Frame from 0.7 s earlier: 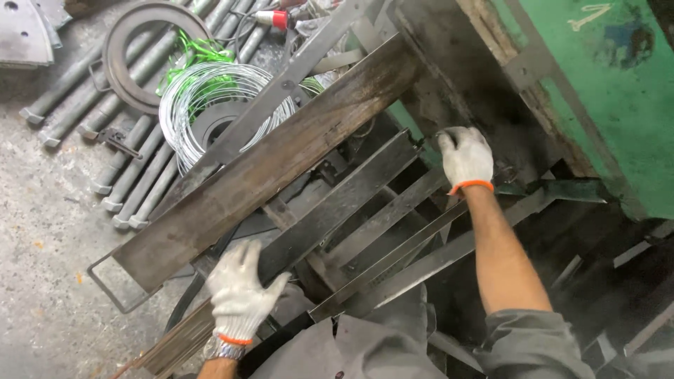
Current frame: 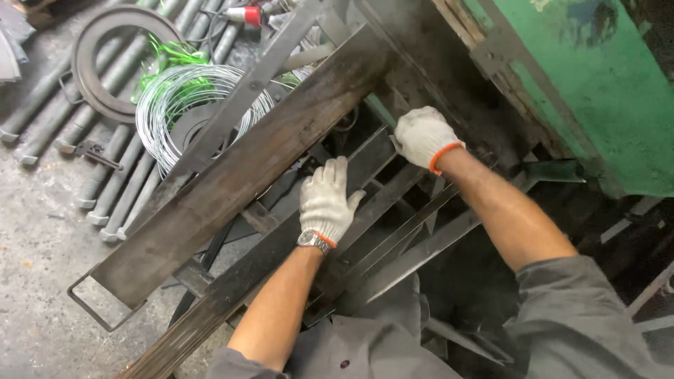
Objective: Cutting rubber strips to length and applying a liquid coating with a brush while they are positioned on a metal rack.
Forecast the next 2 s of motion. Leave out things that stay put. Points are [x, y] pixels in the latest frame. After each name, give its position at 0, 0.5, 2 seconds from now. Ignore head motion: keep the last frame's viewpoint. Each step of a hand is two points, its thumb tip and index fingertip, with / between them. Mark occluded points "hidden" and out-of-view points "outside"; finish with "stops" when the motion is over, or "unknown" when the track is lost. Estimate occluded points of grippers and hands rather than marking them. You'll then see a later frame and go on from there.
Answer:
left hand: [364, 199]/[341, 159] [371, 202]/[355, 161] [388, 174]/[366, 146]
right hand: [393, 143]/[411, 140] [398, 199]/[414, 203] [402, 150]/[386, 130]

